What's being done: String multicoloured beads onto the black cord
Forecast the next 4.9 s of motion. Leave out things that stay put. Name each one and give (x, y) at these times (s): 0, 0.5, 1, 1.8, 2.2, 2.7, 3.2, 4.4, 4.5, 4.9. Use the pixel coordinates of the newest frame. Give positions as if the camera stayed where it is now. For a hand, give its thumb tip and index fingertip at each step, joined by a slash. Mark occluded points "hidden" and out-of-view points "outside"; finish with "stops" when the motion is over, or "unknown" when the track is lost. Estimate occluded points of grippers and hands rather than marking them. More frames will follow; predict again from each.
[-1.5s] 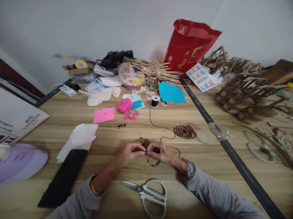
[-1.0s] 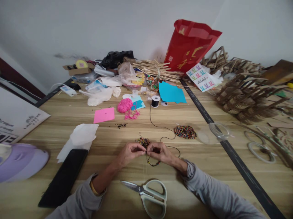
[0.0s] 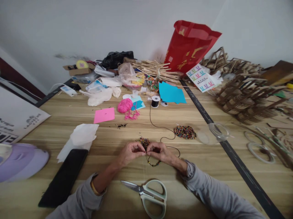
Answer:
left hand: (147, 155)/(144, 153) (147, 155)/(145, 155) (147, 155)/(144, 154) (145, 152)/(144, 153) (138, 146)/(138, 147) (134, 149)/(135, 150) (137, 151)/(138, 151) (144, 157)/(142, 155) stops

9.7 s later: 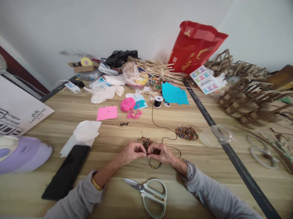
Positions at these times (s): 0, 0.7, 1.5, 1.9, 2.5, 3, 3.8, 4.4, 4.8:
black cord strung with multicoloured beads: (154, 167) (153, 165) (154, 166) (164, 167) (166, 166) (166, 166) (162, 162) (149, 158) (149, 157)
left hand: (148, 157)/(146, 155) (147, 156)/(144, 155) (146, 150)/(145, 152) (137, 136)/(139, 138) (137, 137)/(140, 136) (138, 139)/(140, 141) (144, 155)/(143, 154) (145, 160)/(144, 157) (146, 160)/(144, 157)
right hand: (146, 158)/(148, 155) (150, 155)/(153, 157) (156, 162)/(156, 162) (172, 163)/(171, 161) (160, 157)/(161, 156) (159, 157)/(160, 157) (150, 155)/(152, 156) (150, 160)/(147, 160) (150, 159)/(149, 159)

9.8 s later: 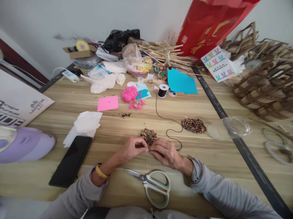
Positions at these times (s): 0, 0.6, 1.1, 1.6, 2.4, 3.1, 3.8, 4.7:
left hand: (147, 150)/(147, 151) (145, 143)/(145, 145) (143, 140)/(145, 143) (145, 142)/(147, 143) (147, 144)/(147, 143) (149, 150)/(147, 147) stops
right hand: (152, 152)/(149, 153) (154, 149)/(152, 150) (154, 147)/(150, 145) (153, 147)/(150, 146) (155, 146)/(154, 148) (154, 148)/(153, 151) stops

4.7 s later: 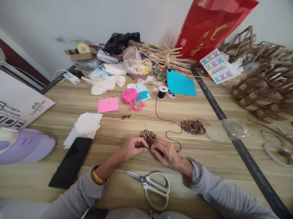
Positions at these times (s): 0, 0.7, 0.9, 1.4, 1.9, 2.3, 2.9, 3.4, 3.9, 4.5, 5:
black cord strung with multicoloured beads: (151, 148) (151, 148) (151, 148) (151, 148) (151, 148) (151, 149) (151, 149) (151, 150) (152, 152) (153, 152) (159, 155)
left hand: (149, 151)/(147, 149) (149, 151)/(148, 149) (149, 151)/(148, 149) (149, 151)/(147, 149) (149, 151)/(147, 149) (149, 152)/(147, 149) (149, 152)/(148, 150) (149, 153)/(148, 150) (150, 154)/(147, 152) (149, 154)/(148, 154) (149, 155)/(148, 157)
right hand: (153, 150)/(152, 152) (153, 150)/(152, 153) (154, 150)/(152, 153) (153, 150)/(152, 153) (153, 150)/(152, 153) (153, 150)/(152, 153) (153, 151)/(152, 153) (151, 152)/(150, 153) (150, 155)/(151, 154) (155, 147)/(153, 149) (158, 142)/(156, 145)

